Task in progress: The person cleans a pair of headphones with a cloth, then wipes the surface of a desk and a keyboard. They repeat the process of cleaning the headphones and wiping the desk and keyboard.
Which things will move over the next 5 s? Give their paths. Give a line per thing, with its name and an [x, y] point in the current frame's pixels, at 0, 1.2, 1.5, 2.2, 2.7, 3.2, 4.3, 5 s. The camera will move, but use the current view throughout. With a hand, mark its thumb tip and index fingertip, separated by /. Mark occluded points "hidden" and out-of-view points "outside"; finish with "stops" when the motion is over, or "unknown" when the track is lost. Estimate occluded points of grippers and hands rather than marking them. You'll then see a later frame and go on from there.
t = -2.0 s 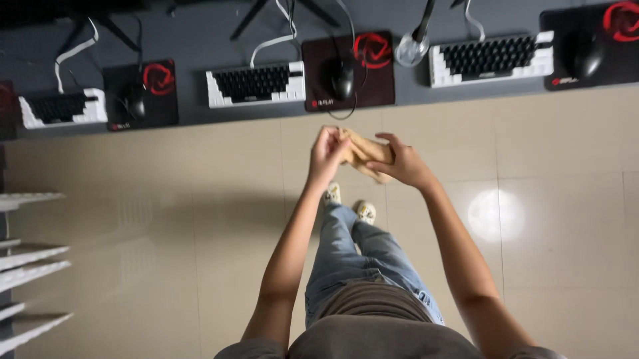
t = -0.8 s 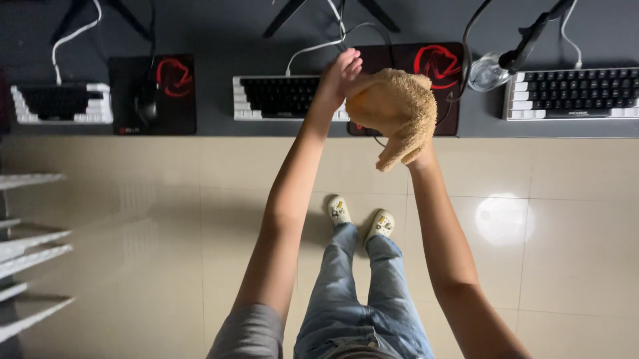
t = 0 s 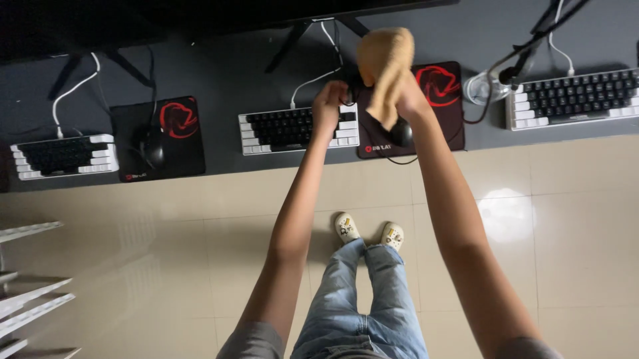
tan cleaning cloth: [385, 68] [383, 96] [390, 110] [400, 166] [405, 167] [401, 160] [416, 163] [408, 164]
black wired mouse: [400, 131] [400, 131] [423, 156] [428, 224] [413, 227] [404, 222] hidden [401, 190]
left hand: [336, 82]/[346, 87] [352, 99]/[358, 94] [364, 90]/[374, 87] [368, 83]/[378, 82] [389, 176]/[385, 171] [379, 180]/[379, 176] [361, 165]/[385, 156] [373, 154]/[394, 150]
right hand: [386, 74]/[380, 65] [383, 79]/[384, 84] [388, 93]/[389, 96] [407, 156]/[396, 154] [413, 154]/[400, 155] [419, 162]/[404, 164] [389, 203]/[390, 185] [405, 182]/[405, 163]

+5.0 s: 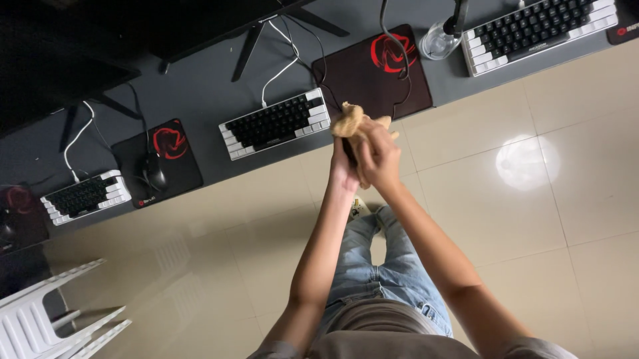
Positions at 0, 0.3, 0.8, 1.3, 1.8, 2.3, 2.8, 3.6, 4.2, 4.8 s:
tan cleaning cloth: [357, 128] [398, 127] [407, 161] [414, 155] [413, 157] [407, 166] [422, 191] [421, 198] [387, 120] [342, 70]
black wired mouse: [349, 152] [368, 136] [376, 83] [376, 73] [186, 122] stops
white keyboard cable: outside outside outside outside outside outside outside outside outside [283, 13]
left hand: [336, 128]/[358, 121] [349, 118]/[367, 120] [367, 70]/[365, 67] [370, 67]/[351, 60] [373, 93]/[359, 78] [371, 129]/[374, 123] [386, 170]/[393, 166] [379, 175]/[387, 171] [351, 63]/[348, 54] [324, 8]/outside
right hand: [359, 145]/[354, 127] [417, 118]/[408, 105] [414, 144]/[397, 137] [420, 137]/[408, 128] [417, 141]/[406, 132] [423, 159]/[410, 148] [446, 180]/[423, 172] [446, 189]/[429, 181] [409, 108]/[387, 104] [361, 52]/[344, 44]

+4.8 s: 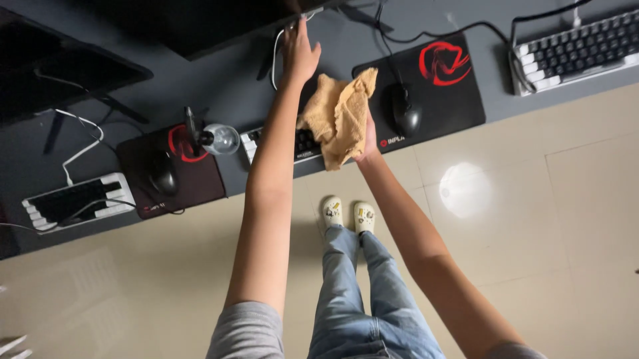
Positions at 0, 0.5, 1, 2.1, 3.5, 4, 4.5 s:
tan cleaning cloth: [339, 117] [328, 97] [320, 66] [322, 107] [329, 142] [318, 124] [325, 154]
white keyboard cable: [277, 50] [287, 96] [305, 78] [309, 57] [325, 120] stops
left hand: [318, 43]/[302, 14] [317, 82]/[317, 84] [315, 87]/[319, 84] [312, 71]/[318, 57] [276, 151]/[270, 138] [274, 158]/[277, 141] [277, 161]/[262, 153]
right hand: [361, 100]/[343, 89] [343, 64]/[315, 66] [314, 20]/[310, 17] [313, 104]/[320, 105] [298, 175]/[298, 158] [276, 128]/[284, 105] [300, 188]/[297, 169]

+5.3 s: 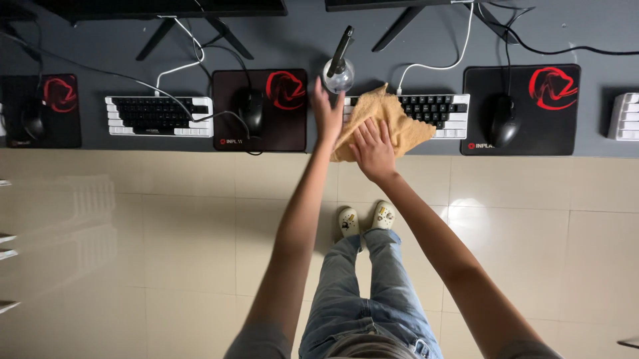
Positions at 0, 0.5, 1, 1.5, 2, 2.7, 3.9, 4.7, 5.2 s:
tan cleaning cloth: [384, 124] [381, 110] [401, 123] [401, 114] [413, 109] [418, 121] [457, 133] [566, 134] [528, 5]
clear spray bottle with black trigger: [338, 73] [326, 60] stops
left hand: [343, 92]/[318, 77] [344, 115]/[335, 105] [375, 121]/[357, 99] [374, 125]/[352, 97] [377, 131]/[362, 102] [389, 129]/[360, 97] [457, 153]/[465, 144] [469, 7]/[470, 8] [438, 32]/[445, 33]
right hand: [350, 145]/[356, 125] [343, 113]/[352, 90] [373, 125]/[382, 110] [376, 106]/[390, 89] [394, 97]/[407, 75] [414, 109]/[436, 98] [438, 147]/[429, 139] [607, 128]/[572, 111] [525, 4]/outside

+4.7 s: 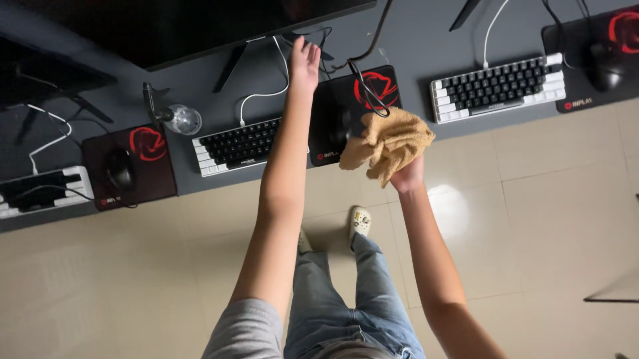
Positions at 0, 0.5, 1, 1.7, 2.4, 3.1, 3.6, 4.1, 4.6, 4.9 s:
tan cleaning cloth: [389, 143] [345, 28] [280, 53] [289, 58] [315, 68] [355, 80] [361, 85] [361, 109] [355, 144] [352, 144]
black wired mouse: [338, 128] [338, 128] [338, 128] [338, 128] [338, 128] [338, 128] [343, 132] [347, 135] [348, 172] [352, 181]
black headphone cable: [357, 64] [376, 65] [359, 57] [358, 57] [349, 59] [384, 112] stops
left hand: [300, 38]/[305, 38] [277, 67]/[284, 66] [283, 62]/[292, 66] [282, 69]/[288, 69] [292, 48]/[299, 46] [293, 48]/[298, 43] [361, 99]/[352, 82] [347, 86]/[353, 88] [337, 77]/[345, 79] [332, 112]/[340, 107]
right hand: [418, 130]/[388, 120] [340, 28]/[337, 24] [269, 32]/[266, 35] [275, 40]/[275, 48] [308, 57]/[305, 59] [362, 67]/[356, 72] [374, 70]/[365, 75] [362, 94]/[352, 94] [359, 136]/[349, 138] [359, 132]/[350, 134]

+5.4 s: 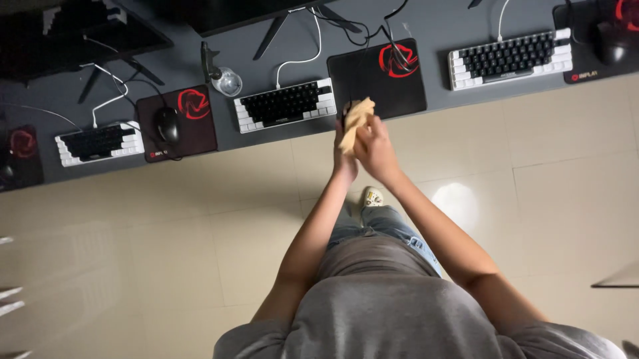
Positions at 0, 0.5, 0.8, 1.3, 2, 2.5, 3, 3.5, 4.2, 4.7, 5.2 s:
tan cleaning cloth: [355, 123] [373, 129] [378, 146] [379, 143] [383, 151] [405, 151] [415, 144] [365, 101] [328, 75] [328, 63] [325, 66]
black wired mouse: [348, 115] [365, 165] [367, 158] [367, 138] [368, 116] [360, 106] [372, 108] [372, 108] [372, 108] hidden hidden
black headphone cable: [385, 22] [385, 22] [385, 22] [385, 22] [385, 22] [385, 22] [385, 22] [362, 101] [368, 89] [351, 121] [380, 100]
left hand: [337, 123]/[354, 111] [357, 144]/[361, 126] [361, 143]/[364, 125] [358, 139]/[381, 135] [358, 102]/[372, 105] [363, 93]/[351, 90] [380, 58]/[361, 38] [341, 95]/[343, 84] [329, 80]/[331, 73] [328, 73]/[338, 79] [316, 87]/[321, 86]
right hand: [356, 141]/[358, 136] [364, 137]/[378, 117] [375, 148]/[377, 134] [374, 144]/[378, 132] [387, 153]/[389, 138] [415, 152]/[408, 143] [431, 141]/[419, 132] [377, 67]/[348, 82] [319, 48]/[314, 52] [323, 23]/[317, 27] [328, 48]/[315, 58]

